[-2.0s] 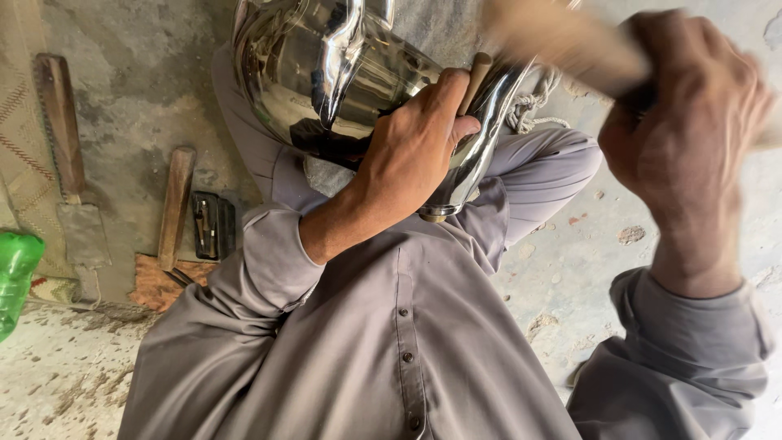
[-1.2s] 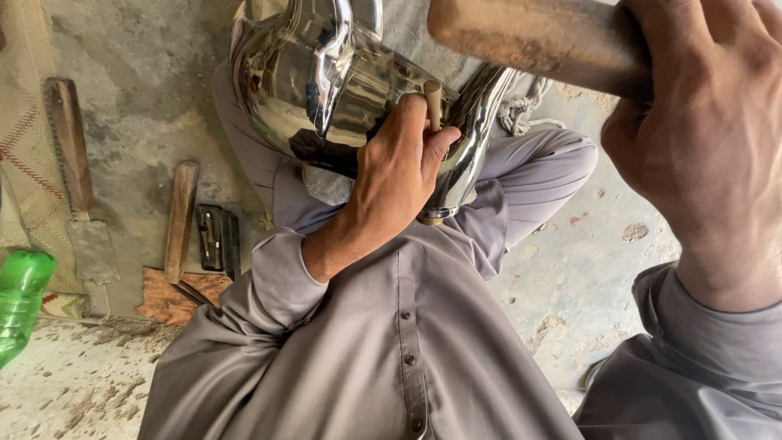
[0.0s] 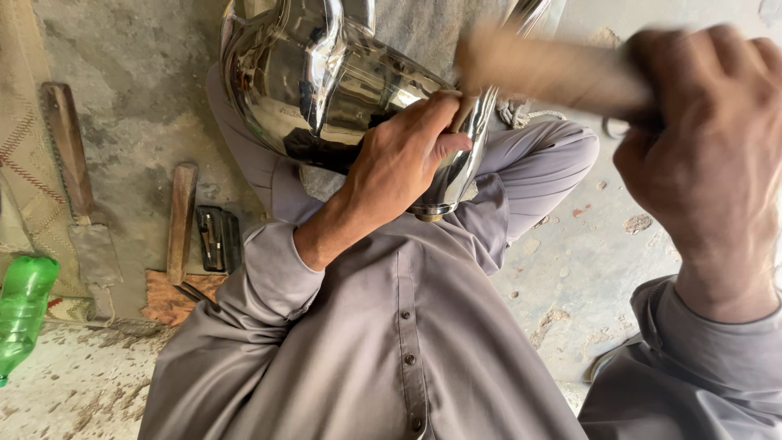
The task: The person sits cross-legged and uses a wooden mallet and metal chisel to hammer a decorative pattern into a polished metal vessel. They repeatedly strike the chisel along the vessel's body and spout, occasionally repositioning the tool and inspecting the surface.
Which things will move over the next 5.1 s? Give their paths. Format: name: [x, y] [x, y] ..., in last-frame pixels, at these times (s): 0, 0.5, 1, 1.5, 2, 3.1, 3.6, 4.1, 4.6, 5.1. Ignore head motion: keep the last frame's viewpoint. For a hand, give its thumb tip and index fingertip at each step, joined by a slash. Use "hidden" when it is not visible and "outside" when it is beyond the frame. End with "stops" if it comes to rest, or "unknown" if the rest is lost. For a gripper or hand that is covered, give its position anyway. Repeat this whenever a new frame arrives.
wooden mallet bat: [623, 83] [638, 133] [605, 240] [561, 155] [624, 80] [652, 99] [654, 127] [665, 166] [577, 218] [564, 153]
small chisel with tan handle: [462, 112] [481, 132] [520, 199] [450, 98] [459, 101] [423, 133] [448, 127] [484, 144] [509, 199] [446, 126]
left hand: [468, 142]/[456, 108] [472, 154]/[491, 119] [489, 169]/[510, 171] [468, 131]/[452, 85] [467, 133]/[457, 88] [450, 150]/[427, 138] [461, 155]/[450, 124] [472, 170]/[491, 131] [474, 175]/[501, 168] [458, 148]/[443, 112]
right hand: [670, 102]/[653, 60] [637, 132]/[662, 108] [555, 201]/[583, 201] [569, 167]/[579, 148] [659, 106]/[645, 71] [647, 119]/[648, 40] [654, 140]/[651, 85] [623, 165]/[644, 144] [570, 204]/[604, 197] [569, 162]/[584, 129]

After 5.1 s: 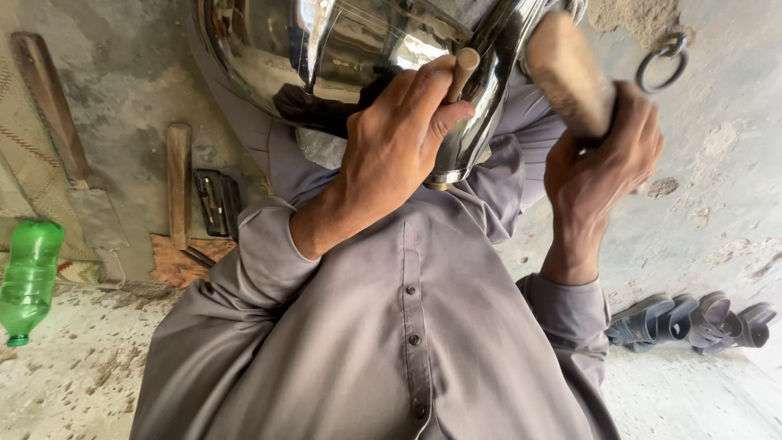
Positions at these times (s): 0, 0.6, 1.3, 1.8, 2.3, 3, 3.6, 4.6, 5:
wooden mallet bat: [590, 110] [635, 60] [549, 162] [558, 146] [566, 142] [655, 45] outside outside [639, 6]
small chisel with tan handle: [459, 81] [453, 82] [300, 115] [323, 125] [303, 113] outside hidden hidden outside
left hand: [472, 107]/[456, 65] [465, 109]/[452, 76] [333, 121]/[309, 110] [358, 135]/[332, 123] [335, 120]/[310, 108] outside outside unknown
right hand: [595, 121]/[617, 82] [703, 109]/[739, 32] [523, 157]/[544, 149] [530, 142]/[547, 135] [538, 139]/[554, 134] [593, 76]/[650, 22] outside [658, 18]/outside [658, 17]/outside

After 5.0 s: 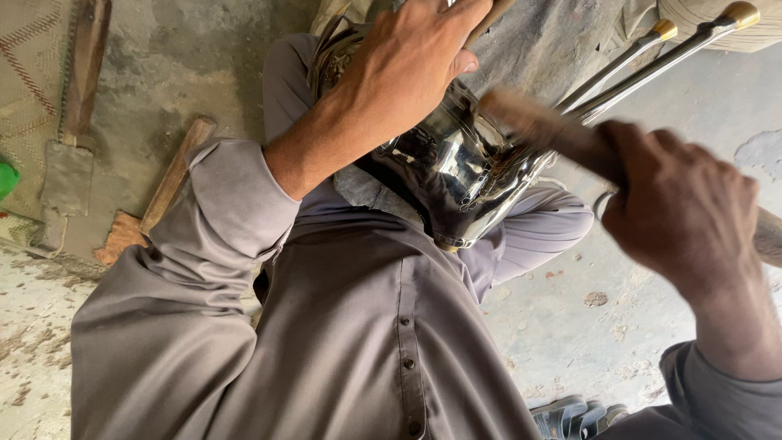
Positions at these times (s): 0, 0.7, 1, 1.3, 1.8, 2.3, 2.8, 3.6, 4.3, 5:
wooden mallet bat: [611, 159] [613, 3] outside [652, 68] [664, 106] [605, 160] [649, 46] [686, 39] [616, 158] [670, 24]
small chisel with tan handle: [486, 22] [422, 40] [438, 29] [503, 31] [503, 56] [490, 33] [489, 25] [487, 28] [478, 51] [416, 71]
left hand: [479, 57]/outside [445, 64]/[413, 23] [461, 49]/outside [492, 50]/[491, 15] [487, 82]/[493, 51] [477, 72]/outside [469, 60]/outside [475, 53]/[465, 33] [476, 77]/[475, 35] [440, 92]/[417, 62]
right hand: [623, 171]/[621, 147] [659, 13]/[633, 8] [678, 17]/[665, 17] [677, 108]/[679, 68] [643, 144]/[659, 113] [625, 159]/[627, 136] [664, 75]/[674, 15] [669, 63]/[676, 18] [629, 153]/[628, 131] [661, 81]/[670, 40]

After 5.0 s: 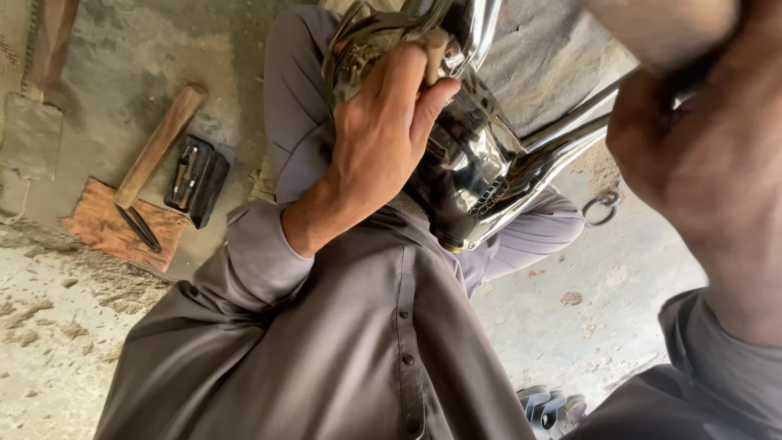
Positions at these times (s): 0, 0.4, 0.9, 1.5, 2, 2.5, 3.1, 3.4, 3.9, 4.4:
wooden mallet bat: [690, 43] [705, 36] [675, 129] [602, 185] [654, 108] [584, 55] [639, 147] [660, 150] [605, 187] [689, 98]
small chisel with tan handle: [434, 61] [465, 38] [517, 81] [478, 57] [505, 71] [408, 97] [506, 84] [502, 84] [469, 67] [456, 73]
left hand: [455, 86]/[436, 52] [472, 76]/[454, 43] [494, 95]/[507, 68] [477, 91]/[488, 33] [479, 91]/[498, 47] [438, 104]/[415, 83] [488, 102]/[494, 69] [483, 107]/[490, 74] [473, 103]/[470, 57] [454, 106]/[453, 68]
right hand: [672, 98]/[690, 60] [689, 71]/[679, 14] [639, 164]/[668, 119] [612, 186]/[617, 164] [667, 117]/[679, 73] [674, 81]/outside [644, 154]/[662, 126] [625, 172]/[657, 134] [616, 176]/[625, 176] [681, 134]/[698, 49]

